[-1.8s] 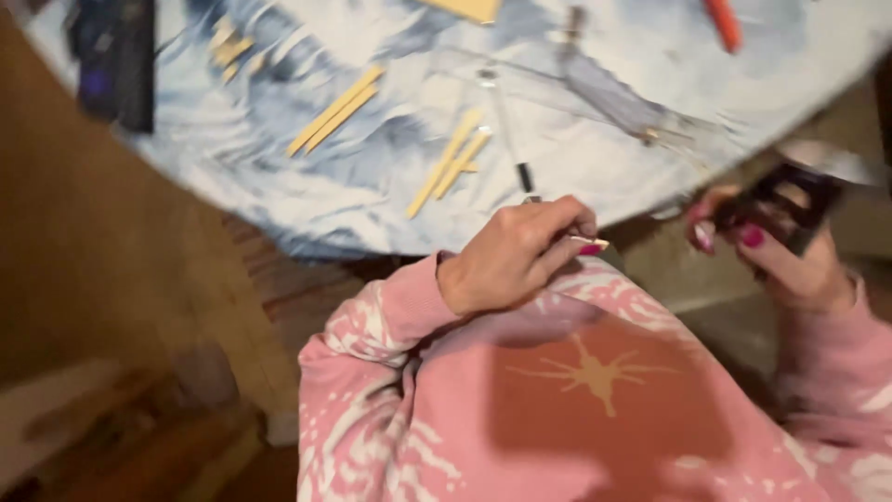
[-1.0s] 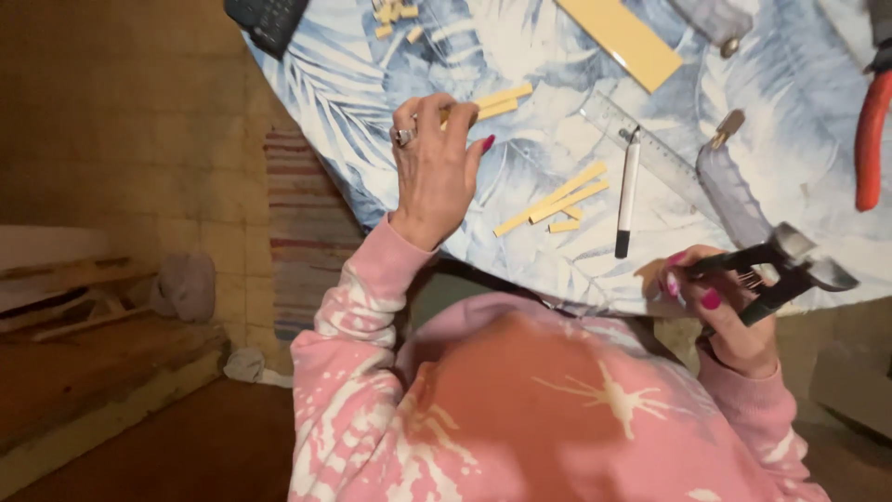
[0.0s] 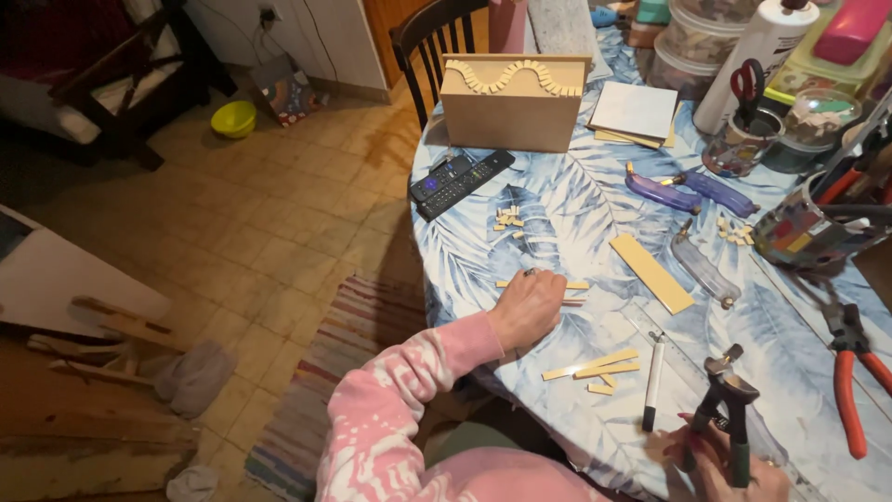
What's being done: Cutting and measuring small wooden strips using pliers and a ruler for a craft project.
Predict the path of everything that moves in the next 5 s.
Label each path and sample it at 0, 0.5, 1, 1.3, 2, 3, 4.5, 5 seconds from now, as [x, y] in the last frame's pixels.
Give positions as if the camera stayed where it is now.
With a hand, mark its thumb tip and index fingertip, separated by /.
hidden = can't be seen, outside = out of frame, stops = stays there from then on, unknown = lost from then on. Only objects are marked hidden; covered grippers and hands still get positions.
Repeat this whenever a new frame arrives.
green-handled nippers: [723, 404] [705, 412] [787, 474] outside outside outside outside outside
medium yellow strip: [564, 303] [600, 318] [735, 398] [756, 427] [765, 455] [833, 498] [771, 417] [776, 416]
left hand: [553, 307]/[552, 296] [599, 329]/[612, 321] [710, 396]/[715, 406] [731, 430]/[738, 439] [735, 457]/[751, 467] [792, 500]/outside [699, 394]/[692, 385] [701, 395]/[693, 388]
right hand: [699, 447]/[694, 420] [681, 449]/[684, 429] outside/[822, 487] outside outside outside outside outside

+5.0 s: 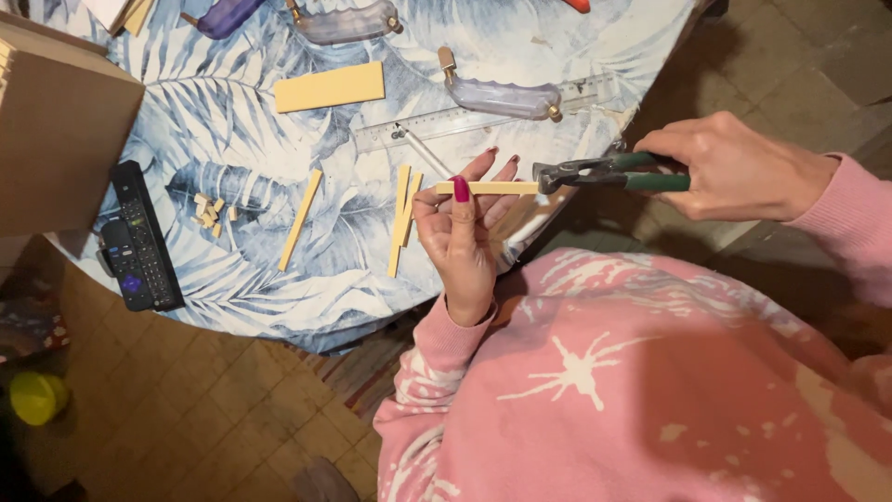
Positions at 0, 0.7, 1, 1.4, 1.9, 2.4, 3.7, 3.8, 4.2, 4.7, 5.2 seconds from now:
green-handled nippers: [606, 173] [616, 175] [621, 153] [535, 140] [550, 131] [536, 148] [610, 141] [610, 138] [615, 139] [621, 141] [627, 145]
medium yellow strip: [486, 187] [493, 188] [456, 188] [414, 190] [400, 202] stops
long yellow strip: [300, 219] [300, 219] [300, 219] [300, 219] [313, 200] [407, 187] [461, 161] [461, 161] [465, 164] [470, 163] [477, 164]
left hand: [461, 191]/[455, 183] [467, 191]/[462, 184] [419, 187]/[409, 175] [399, 208]/[389, 190] [281, 236]/[266, 223] [334, 205]/[313, 161] [456, 181]/[462, 146] [461, 183]/[467, 148] [468, 188]/[474, 149] [477, 182]/[483, 147] [492, 182]/[495, 149]
right hand: [652, 187]/[639, 159] [673, 186]/[650, 152] [657, 182]/[638, 151] [532, 197]/[514, 189] [550, 188]/[528, 183] [537, 185]/[520, 167] [658, 155]/[642, 109] [662, 152]/[644, 108] [668, 152]/[649, 107] [676, 152]/[664, 121] [680, 157]/[669, 123]

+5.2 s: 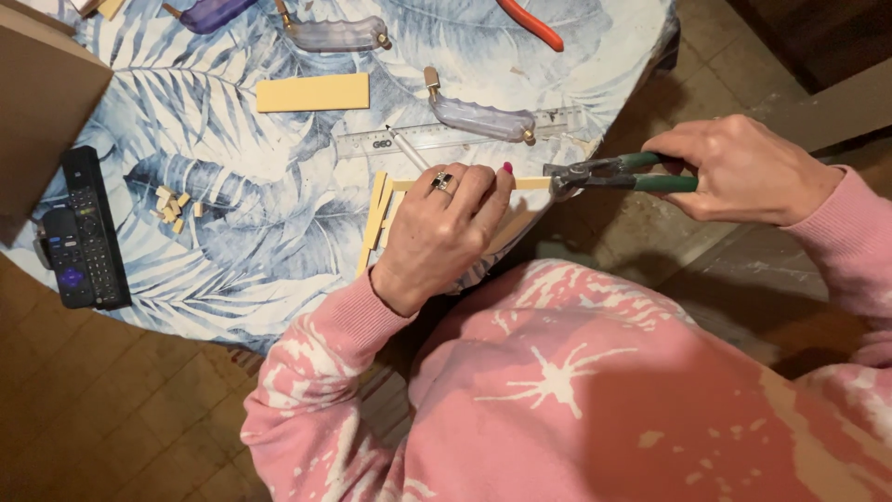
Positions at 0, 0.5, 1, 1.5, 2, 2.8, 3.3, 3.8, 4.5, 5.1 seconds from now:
green-handled nippers: [613, 174] [618, 175] [625, 165] [614, 168] [570, 188] [566, 186] [568, 185] [598, 185] [592, 150] [536, 64]
long yellow strip: [471, 184] [475, 183] [477, 181] [447, 187] [429, 200] [430, 201] [432, 200] [462, 190] [355, 194] [343, 260]
left hand: [496, 201]/[503, 169] [508, 199]/[508, 168] [492, 199]/[507, 167] [457, 194]/[443, 174] [410, 198]/[388, 188] [411, 200]/[391, 188] [414, 199]/[396, 189] [444, 190]/[424, 178] [348, 197]/[331, 192] [341, 353]/[308, 362]
right hand: [661, 188]/[652, 157] [666, 182]/[658, 159] [677, 175]/[677, 157] [644, 183]/[642, 159] [615, 199]/[594, 164] [611, 195]/[593, 160] [613, 193]/[596, 166] [635, 191]/[645, 175] [606, 177]/[603, 157] [560, 101]/[565, 59]

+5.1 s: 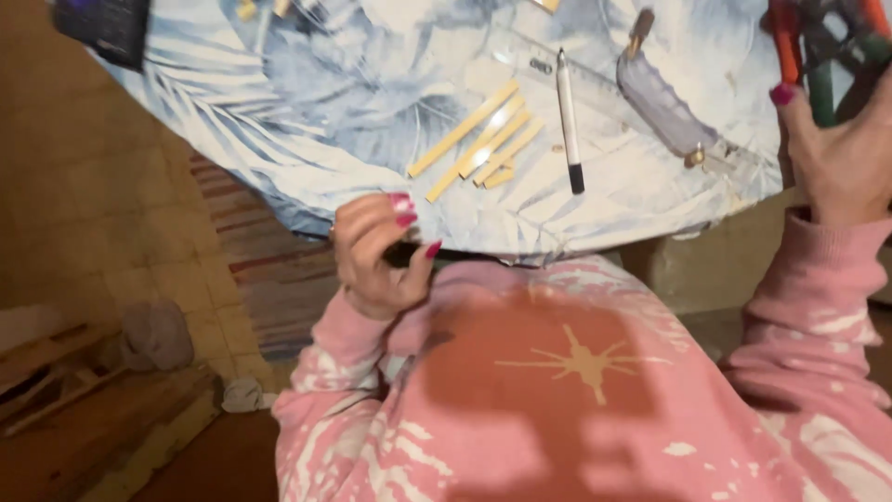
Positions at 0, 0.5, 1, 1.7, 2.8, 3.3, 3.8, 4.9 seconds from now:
green-handled nippers: [836, 49] hidden hidden [829, 163] stops
left hand: [427, 223]/[398, 212] [444, 293]/[446, 274] [352, 306]/[322, 273] [365, 260]/[399, 275] [375, 279]/[376, 263] [667, 438]/[695, 425] [727, 344]/[758, 324] [710, 321]/[735, 283]
right hand: [802, 110]/[864, 67] [610, 319]/[597, 292] [653, 341]/[628, 299] [631, 259]/[643, 243] outside unknown

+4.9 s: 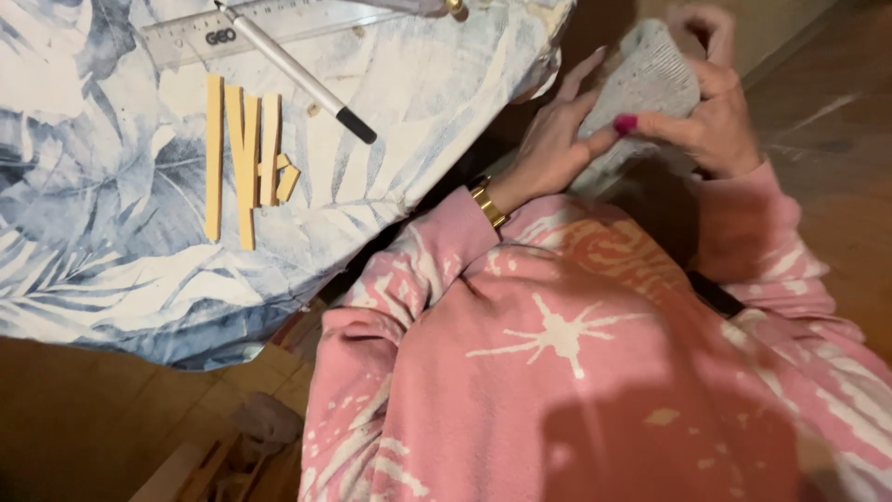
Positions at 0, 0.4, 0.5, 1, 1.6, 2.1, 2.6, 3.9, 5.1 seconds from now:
white pen with black cap: [294, 71] [294, 71] [294, 71] [294, 71] [294, 71] [294, 71] [294, 71] [294, 71] outside
left hand: [610, 137]/[613, 79] [447, 187]/[432, 146] [422, 196]/[417, 168] [422, 207]/[408, 173] [418, 199]/[408, 174] [426, 263]/[413, 220] [317, 296]/[312, 286] [324, 287]/[325, 289] [288, 233]/[213, 208]
right hand: [632, 115]/[641, 76] [563, 88]/[540, 68] [502, 111]/[480, 90] [613, 160]/[576, 158] [482, 143]/[456, 131] [745, 80]/[732, 73] outside [523, 129]/[545, 114] outside

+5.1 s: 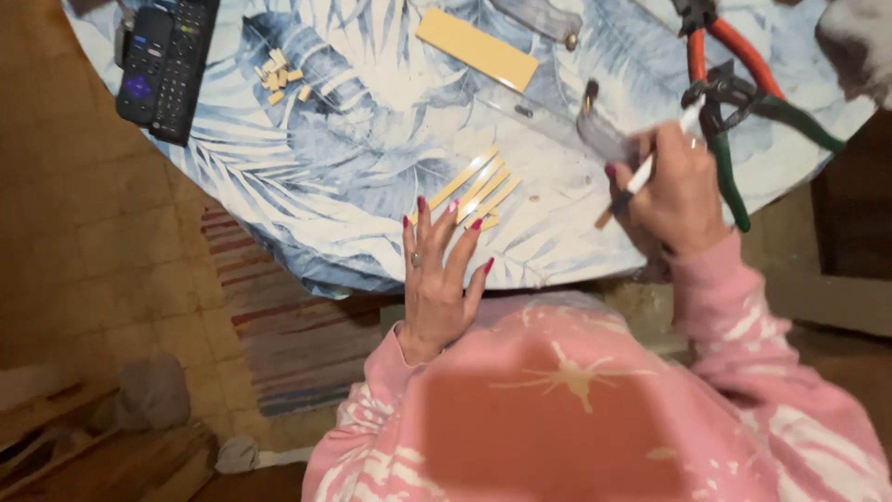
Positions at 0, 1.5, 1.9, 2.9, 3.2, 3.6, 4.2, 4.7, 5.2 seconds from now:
medium yellow strip: [485, 191] [481, 177] [502, 157] [441, 119] stops
long yellow strip: [454, 183] [462, 172] [483, 143] [413, 109] stops
long yellow strip: [471, 191] [472, 175] [492, 151] [418, 118] stops
short yellow strip: [493, 201] [490, 185] [509, 164] [451, 126] stops
small yellow piece: [488, 222] [483, 217] hidden hidden [506, 221] stops
white pen with black cap: [655, 156] [609, 133] [613, 124] [689, 124] [695, 160] [653, 163] [627, 162] [629, 135] [625, 141]
clear plastic ruler: [557, 128] [557, 128] [557, 128] [608, 114] [639, 126] [589, 138] [567, 137] [562, 131] [553, 144]
left hand: [485, 266]/[477, 222] [483, 231]/[470, 202] [497, 220]/[489, 202] [513, 234]/[492, 220] [492, 252]/[473, 205] [415, 241]/[386, 218] [322, 72]/[271, 22] outside [348, 65]/[250, 21]
right hand: [616, 169]/[646, 152] [572, 171]/[592, 140] [584, 181]/[607, 134] [621, 164]/[676, 134] [645, 189]/[670, 175] [593, 187]/[642, 145] [572, 181]/[617, 146] [564, 157]/[611, 119] [555, 160]/[602, 122]

